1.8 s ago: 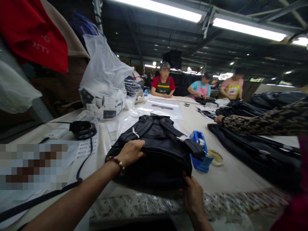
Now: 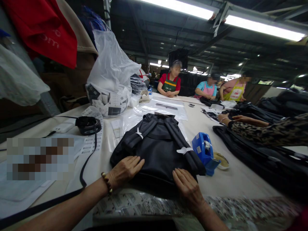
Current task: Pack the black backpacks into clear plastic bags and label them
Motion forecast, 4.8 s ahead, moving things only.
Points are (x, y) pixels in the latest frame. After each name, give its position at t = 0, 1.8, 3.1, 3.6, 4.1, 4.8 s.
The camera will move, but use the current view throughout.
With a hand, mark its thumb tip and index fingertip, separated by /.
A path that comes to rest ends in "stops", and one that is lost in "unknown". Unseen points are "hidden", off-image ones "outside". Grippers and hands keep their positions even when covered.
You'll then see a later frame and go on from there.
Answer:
black backpack: (156, 151) (157, 149) (156, 157) (158, 150) (156, 140) (156, 140)
left hand: (136, 167)/(146, 163) (135, 174)/(149, 161) (164, 142)/(163, 141) (158, 136)/(158, 129) (158, 137)/(158, 129) (158, 140)/(159, 130)
right hand: (180, 182)/(172, 174) (171, 175)/(165, 167) unknown

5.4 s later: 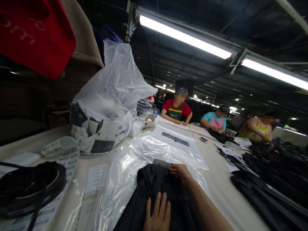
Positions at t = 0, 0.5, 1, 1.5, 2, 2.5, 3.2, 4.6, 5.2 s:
bunch of black and white hang tags: (163, 165) (165, 161) (165, 160) (164, 149) (171, 199) (174, 203) (164, 198) (168, 199) (167, 199)
left hand: (159, 215)/(170, 202) (159, 216)/(169, 203) (160, 215)/(169, 202) (165, 217)/(169, 202) (151, 193)/(154, 188) (160, 197)/(159, 193) (163, 198)/(160, 196) (161, 202)/(152, 213) (153, 195)/(143, 190)
right hand: (168, 164)/(168, 166) (168, 159)/(167, 163) (165, 163)/(166, 163) (166, 155)/(167, 155) (174, 187)/(175, 188) (176, 191)/(176, 190) (178, 189)/(172, 190) (173, 198)/(171, 195) (174, 199)/(173, 196)

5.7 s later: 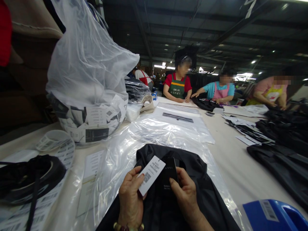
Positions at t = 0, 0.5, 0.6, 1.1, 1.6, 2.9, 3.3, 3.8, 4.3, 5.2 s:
bunch of black and white hang tags: (160, 176) (160, 175) (160, 175) (165, 178) (165, 178) (162, 175) (162, 179) (162, 181) (162, 180) (156, 186)
left hand: (145, 173)/(140, 168) (153, 179)/(145, 172) (150, 177)/(144, 173) (152, 190)/(162, 188) (166, 196)/(160, 177) (155, 180)/(150, 171) (143, 174)/(145, 170) (136, 173)/(142, 175) (136, 173)/(137, 173) (133, 169)/(122, 163)
right hand: (170, 178)/(169, 174) (169, 178)/(168, 173) (169, 177)/(169, 173) (169, 176)/(170, 174) (169, 178)/(168, 173) (170, 180)/(169, 173) (169, 181)/(168, 177) (169, 182)/(168, 177) (169, 182)/(168, 179) (172, 191)/(168, 187)

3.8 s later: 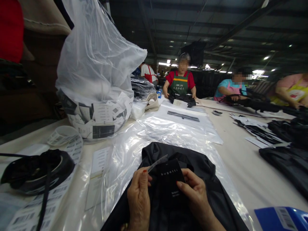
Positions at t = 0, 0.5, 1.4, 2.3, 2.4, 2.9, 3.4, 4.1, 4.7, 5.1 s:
bunch of black and white hang tags: (169, 180) (170, 180) (163, 186) (179, 177) (179, 176) (176, 178) (170, 180) (171, 181) (167, 174) (175, 181)
left hand: (143, 171)/(149, 174) (143, 171)/(143, 171) (140, 167)/(128, 160) (153, 173)/(151, 169) (152, 172)/(151, 171) (152, 170)/(152, 173) (163, 180)/(161, 178) (174, 201)/(172, 181) (164, 180)/(165, 168) (176, 197)/(176, 173)
right hand: (177, 182)/(175, 177) (177, 182)/(175, 179) (180, 192)/(175, 187) (198, 180)/(196, 179) (198, 179)/(197, 179) (194, 180)/(188, 174) (179, 187)/(172, 171) (176, 185)/(173, 176) (174, 180)/(172, 170) (184, 189)/(174, 163)

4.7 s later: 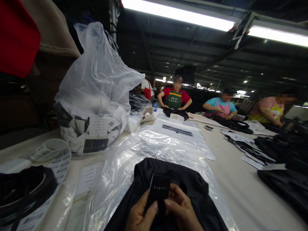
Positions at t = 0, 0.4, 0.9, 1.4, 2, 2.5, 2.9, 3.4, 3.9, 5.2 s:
bunch of black and white hang tags: (159, 194) (167, 202) (168, 207) (168, 207) (171, 211) (168, 212) (165, 217) (163, 217) (163, 220) (158, 215)
left hand: (156, 202)/(157, 187) (169, 222)/(168, 193) outside/(168, 193) outside/(171, 195) (167, 218)/(161, 189) (161, 209)/(159, 191) (162, 221)/(163, 193) (160, 222)/(156, 187) (157, 226)/(157, 187) (153, 213)/(149, 183)
right hand: (167, 202)/(165, 189) (176, 212)/(167, 182) (183, 209)/(168, 184) (178, 198)/(170, 193) (173, 197)/(171, 181) (169, 197)/(171, 188) (180, 183)/(179, 172) (177, 190)/(178, 192) (174, 186)/(175, 187) (179, 189)/(173, 186)

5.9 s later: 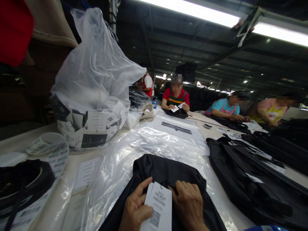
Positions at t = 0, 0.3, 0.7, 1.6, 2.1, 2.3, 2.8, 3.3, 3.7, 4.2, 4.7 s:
bunch of black and white hang tags: (158, 207) (158, 212) (162, 223) (161, 221) (161, 221) (163, 221) (178, 221) (172, 228) (173, 228) (171, 227) (167, 229)
left hand: (153, 209)/(149, 179) (153, 210)/(150, 180) (157, 221)/(160, 189) (154, 223)/(160, 192) (158, 218)/(158, 190) (163, 216)/(158, 188) (158, 208)/(154, 183) (154, 218)/(148, 184) (157, 205)/(150, 188) (153, 213)/(149, 198) (152, 217)/(147, 197)
right hand: (172, 183)/(176, 195) (175, 182)/(174, 182) (182, 187)/(177, 180) (171, 184)/(167, 181) (175, 184)/(172, 176) (176, 182)/(173, 183) (178, 202)/(181, 200) (174, 210)/(175, 205) (172, 209)/(173, 203) outside/(172, 216) outside

